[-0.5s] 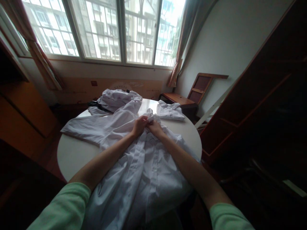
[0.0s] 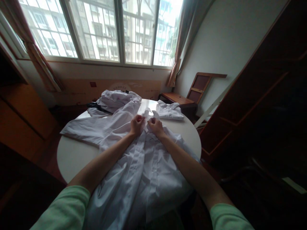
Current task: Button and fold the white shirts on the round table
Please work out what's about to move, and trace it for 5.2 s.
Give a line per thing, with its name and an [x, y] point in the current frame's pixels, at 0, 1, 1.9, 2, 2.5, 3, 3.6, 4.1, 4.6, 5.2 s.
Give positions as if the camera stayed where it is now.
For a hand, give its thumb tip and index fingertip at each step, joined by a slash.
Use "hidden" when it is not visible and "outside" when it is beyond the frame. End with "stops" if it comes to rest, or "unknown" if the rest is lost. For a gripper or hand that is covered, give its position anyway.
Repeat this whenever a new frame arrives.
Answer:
left hand: [144, 118]/[143, 120] [143, 120]/[147, 121] [145, 119]/[147, 117] [147, 120]/[148, 117] [147, 120]/[149, 117] [147, 119]/[148, 118] [147, 120]/[147, 119] [147, 119]/[147, 119] [148, 119]/[148, 121] [146, 121]/[147, 123]
right hand: [148, 121]/[148, 123] [151, 117]/[153, 117] [150, 121]/[149, 119] [150, 121]/[148, 119] [150, 121]/[148, 118] [150, 120]/[148, 117] [150, 120]/[148, 117] [150, 120]/[148, 117] [151, 118]/[149, 119] [150, 122]/[149, 120]

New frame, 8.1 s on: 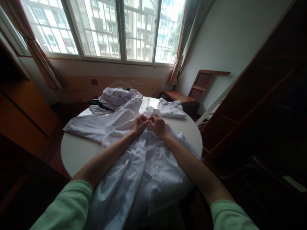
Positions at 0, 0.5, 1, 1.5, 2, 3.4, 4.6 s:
right hand: [150, 120]/[149, 119] [151, 119]/[150, 119] [152, 119]/[151, 118] [152, 118]/[151, 118] [152, 118]/[150, 118] [159, 116]/[158, 114] [153, 120]/[153, 119]

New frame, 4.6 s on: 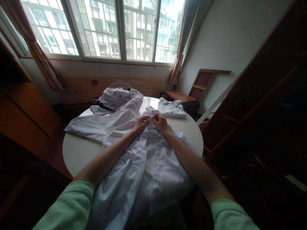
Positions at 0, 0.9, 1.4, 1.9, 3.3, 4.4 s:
left hand: [148, 123]/[152, 119] [146, 117]/[150, 115] [142, 115]/[141, 111] [150, 120]/[146, 118] [148, 124]/[152, 123] [150, 122]/[149, 123]
right hand: [153, 120]/[153, 119] [161, 113]/[162, 113] [158, 115]/[158, 113] [154, 121]/[156, 121] [156, 116]/[157, 119] [151, 121]/[150, 121]

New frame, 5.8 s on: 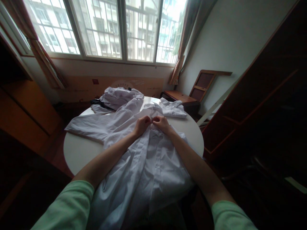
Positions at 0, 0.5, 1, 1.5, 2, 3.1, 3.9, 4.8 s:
right hand: [153, 122]/[151, 122] [152, 121]/[151, 121] [153, 121]/[152, 122] [154, 121]/[152, 121] [154, 119]/[153, 121] [154, 121]/[155, 121] [154, 117]/[156, 120] [164, 133]/[164, 131]

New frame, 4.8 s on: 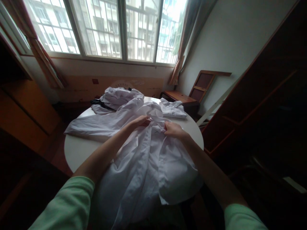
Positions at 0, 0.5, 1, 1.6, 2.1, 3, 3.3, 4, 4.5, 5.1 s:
left hand: [150, 119]/[151, 122] [154, 129]/[154, 125] [152, 135]/[151, 131] [150, 131]/[150, 132] [149, 128]/[147, 129] [152, 130]/[150, 131] stops
right hand: [165, 133]/[164, 131] [160, 135]/[159, 134] [153, 138]/[155, 132] [152, 133]/[153, 129] [152, 130]/[156, 132] [153, 129]/[152, 130] stops

